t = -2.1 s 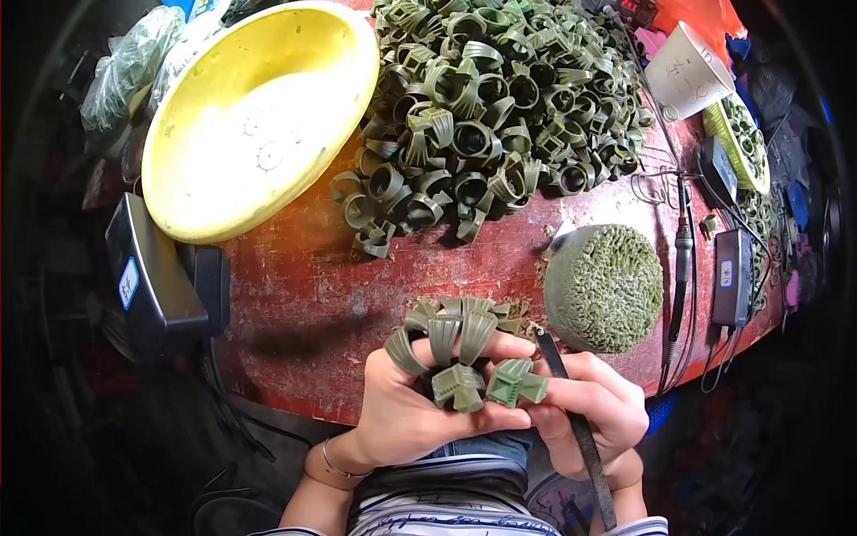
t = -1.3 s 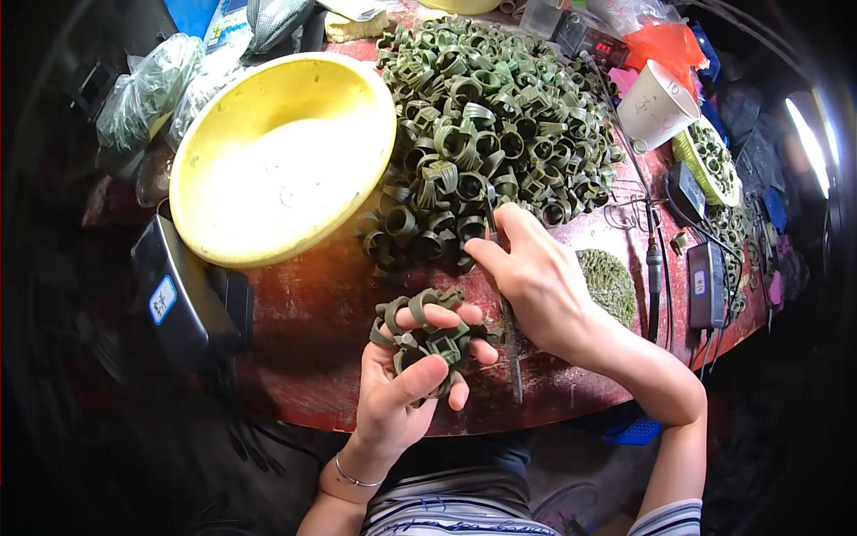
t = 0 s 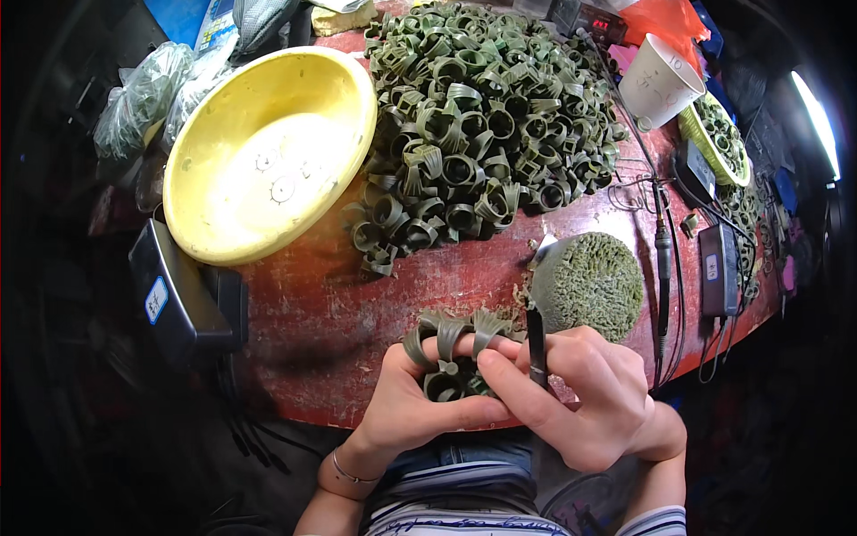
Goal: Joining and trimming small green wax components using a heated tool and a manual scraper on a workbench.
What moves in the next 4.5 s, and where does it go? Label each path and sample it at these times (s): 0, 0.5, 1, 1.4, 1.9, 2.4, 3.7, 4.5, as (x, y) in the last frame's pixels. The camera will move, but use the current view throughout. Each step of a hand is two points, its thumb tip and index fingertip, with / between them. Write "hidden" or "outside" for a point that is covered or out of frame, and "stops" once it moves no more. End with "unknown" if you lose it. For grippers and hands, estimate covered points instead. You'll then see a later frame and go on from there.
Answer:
flat metal scraper: (538, 368) (617, 422) (612, 412) (623, 402) (613, 438) (613, 431) (619, 423) (609, 425)
bunch of green wax rings: (455, 355) (436, 348) (435, 351) (448, 354) (459, 359) (449, 353) (435, 356) (418, 386)
green wax ring: (508, 361) (495, 383) (494, 382) (498, 378) (507, 386) (506, 375) (505, 375) (493, 371)
left hand: (502, 412)/(505, 337) (505, 430)/(484, 366) (495, 412)/(497, 350) (493, 408)/(506, 346) (499, 406)/(513, 362) (511, 404)/(506, 350) (511, 396)/(501, 347) (477, 404)/(484, 371)
right hand: (525, 392)/(503, 351) (572, 430)/(554, 401) (536, 412)/(539, 389) (594, 401)/(584, 374) (534, 417)/(539, 396) (559, 427)/(567, 393) (599, 416)/(580, 391) (562, 406)/(559, 388)

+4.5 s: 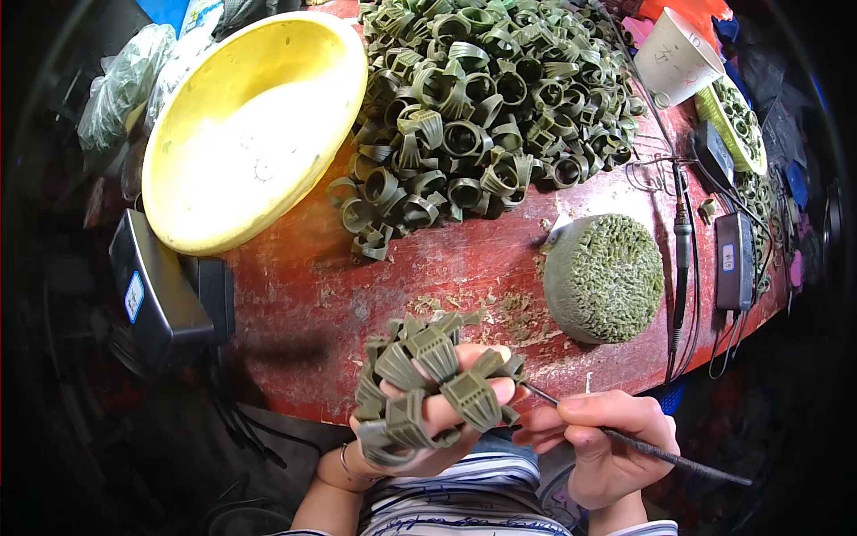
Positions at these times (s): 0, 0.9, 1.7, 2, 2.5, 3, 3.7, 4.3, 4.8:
flat metal scraper: (635, 442) (573, 428) (597, 384) (621, 475) (552, 261) (586, 289) (590, 345) (583, 369) (592, 379)
bunch of green wax rings: (422, 386) (441, 352) (413, 347) (418, 420) (440, 357) (399, 301) (264, 142) (296, 126) (282, 140)
green wax ring: (508, 371) (520, 384) (504, 360) (518, 501) hidden hidden hidden hidden hidden
green wax ring: hidden hidden hidden hidden hidden (540, 220) (551, 319) (540, 345) (547, 363)
left hand: (487, 408)/(497, 371) (522, 421)/(509, 347) (490, 381)/(473, 324) (489, 503)/(494, 424) (422, 379)/(466, 332) (458, 333)/(466, 310) (310, 161)/(278, 149) (295, 135)/(272, 130) (544, 356)/(543, 302)
right hand: (586, 421)/(581, 394) (513, 411)/(520, 380) (526, 377)/(546, 307) (547, 510)/(550, 444) (534, 210)/(530, 187) (549, 252)/(564, 232) (566, 317)/(573, 297) (547, 341)/(549, 322) (558, 367)/(555, 328)

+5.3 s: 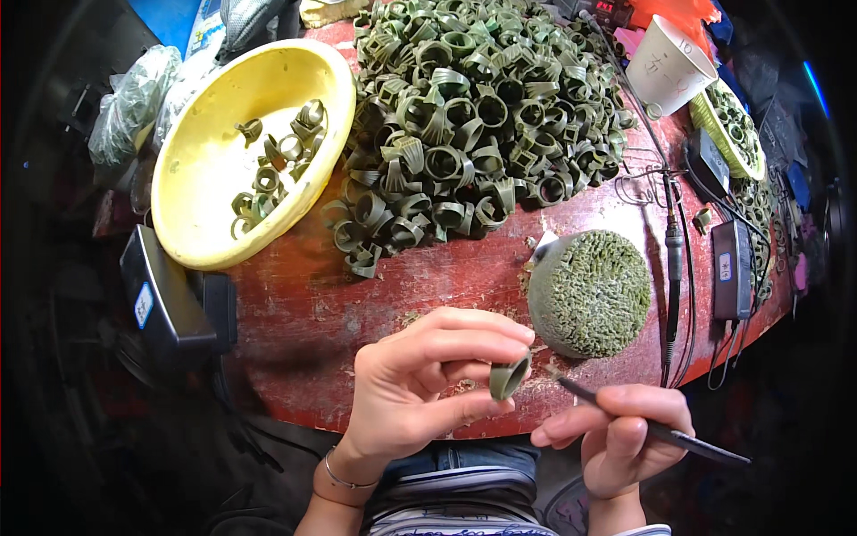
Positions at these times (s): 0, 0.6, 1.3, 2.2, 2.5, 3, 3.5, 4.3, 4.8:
flat metal scraper: (652, 426) (625, 411) (626, 342) (611, 395) (590, 386) (582, 392) (562, 395) (549, 261) (576, 385)
green wax ring: (509, 377) (510, 376) (517, 399) (522, 369) (520, 367) (511, 378) (515, 365) hidden hidden
left hand: (516, 408)/(509, 348) (515, 400)/(516, 343) (512, 418)/(523, 363) (514, 374)/(527, 350) (485, 361)/(511, 339) (473, 369)/(514, 340) (466, 333)/(481, 324) (414, 349)/(429, 336) (485, 374)/(473, 313)
right hand: (636, 438)/(615, 382) (594, 423)/(576, 392) (539, 346)/(535, 328) (543, 398)/(555, 359) (517, 385)/(538, 371) (528, 389)/(527, 365) (514, 395)/(523, 370) (519, 225)/(531, 204) (490, 354)/(528, 342)

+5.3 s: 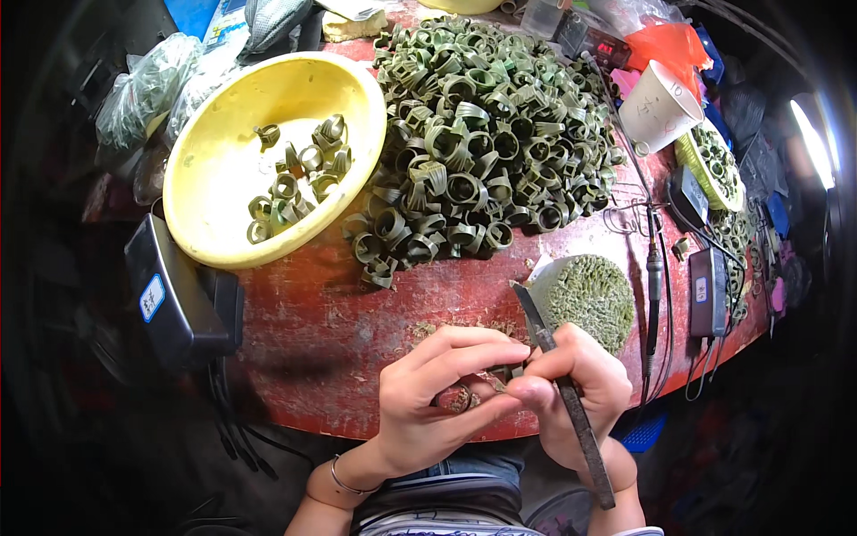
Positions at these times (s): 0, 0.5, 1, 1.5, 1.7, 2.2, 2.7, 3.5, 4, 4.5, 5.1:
flat metal scraper: (568, 394) (628, 415) (624, 402) (620, 404) (624, 394) (637, 392) (679, 349) (576, 388) (596, 364) (519, 288) (555, 354)
green wax ring: hidden (442, 398) (442, 394) (443, 390) (444, 392) (451, 393) (473, 410) (449, 393) (431, 403) hidden hidden
green wax ring: (509, 374) (507, 375) (510, 382) (505, 376) (505, 377) (516, 379) (537, 393) (512, 363) (498, 373) hidden hidden
left hand: (513, 394)/(516, 344) (509, 392)/(501, 361) (497, 388)/(511, 355) (505, 398)/(507, 344) (504, 401)/(508, 346) (526, 404)/(517, 354) (529, 413)/(538, 371) (515, 391)/(507, 337) (505, 398)/(485, 337) (452, 366)/(478, 344) (437, 314)/(463, 296)
right hand: (503, 383)/(531, 374) (622, 417)/(592, 388) (586, 400)/(569, 388) (576, 409)/(571, 392) (585, 396)/(581, 382) (618, 402)/(601, 376) (670, 349)/(622, 363) (540, 375)/(536, 351) (569, 348)/(562, 311) (500, 255)/(519, 246) (516, 339)/(518, 320)

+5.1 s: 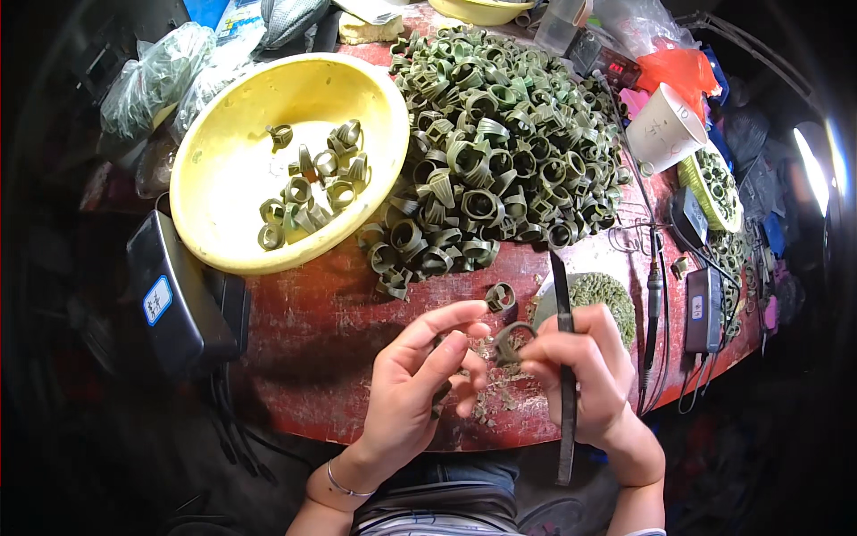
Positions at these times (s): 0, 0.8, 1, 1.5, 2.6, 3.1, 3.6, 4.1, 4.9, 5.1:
flat metal scraper: (568, 368) (619, 419) (614, 413) (626, 398) (619, 448) (583, 428) (642, 406) (618, 422) (591, 445) (586, 452)
green wax ring: hidden (450, 401) (446, 401) (452, 401) (463, 405) (456, 402) (462, 408) stops
green wax ring: hidden (440, 338) (445, 337) (464, 339) (475, 343) (462, 339) (467, 337) (462, 334) hidden hidden
green wax ring: (513, 344) (511, 390) (506, 389) (514, 390) (523, 390) (508, 386) (520, 391) stops
left hand: (456, 329)/(478, 310) (506, 412)/(520, 366) (513, 422)/(509, 358) (517, 418)/(528, 358) (536, 421)/(525, 375) (529, 425)/(518, 370) (527, 418)/(530, 359) (535, 421)/(511, 369) (529, 416)/(508, 370) (527, 415)/(509, 373)
right hand: (530, 354)/(535, 336) (595, 421)/(572, 397) (584, 423)/(566, 400) (593, 404)/(585, 386) (571, 454)/(564, 429) (535, 414)/(542, 387) (595, 408)/(583, 392) (564, 428)/(560, 403) (527, 423)/(540, 398) (542, 411)/(563, 388)

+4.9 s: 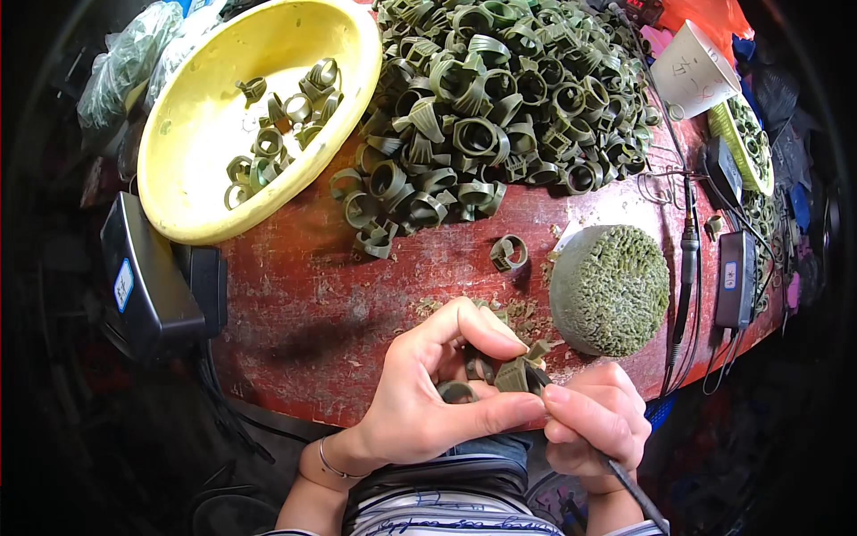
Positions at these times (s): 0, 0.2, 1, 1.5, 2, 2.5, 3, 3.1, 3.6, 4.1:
flat metal scraper: (603, 453) (596, 461) (623, 428) (622, 438) (657, 430) (568, 340) (564, 413) (559, 403) (611, 407) (633, 429)
green wax ring: hidden hidden (490, 313) (487, 312) (464, 305) (446, 306) (427, 307) (423, 307) (443, 308) (452, 301)
green wax ring: (521, 371) (520, 372) (521, 381) (523, 378) (535, 379) (445, 360) (424, 377) (430, 385) (476, 394) (478, 400)
green wax ring: (509, 252) (509, 252) (509, 252) (509, 252) (509, 252) (509, 252) (507, 363) (511, 369) (532, 373) (525, 361)
left hand: (530, 411)/(508, 350) (529, 409)/(509, 354) (531, 423)/(494, 351) (539, 430)/(503, 356) (543, 408)/(506, 354) (468, 353)/(467, 327) (456, 351)/(482, 299) (470, 370)/(502, 301) (512, 379)/(525, 331) (519, 400)/(516, 323)
right hand: (529, 416)/(545, 392) (549, 401)/(574, 380) (558, 420)/(584, 392) (557, 451)/(554, 405) (627, 443)/(606, 393) (538, 289)/(547, 269) (513, 379)/(517, 347) (516, 388)/(520, 354) (545, 383)/(565, 339) (585, 416)/(579, 370)

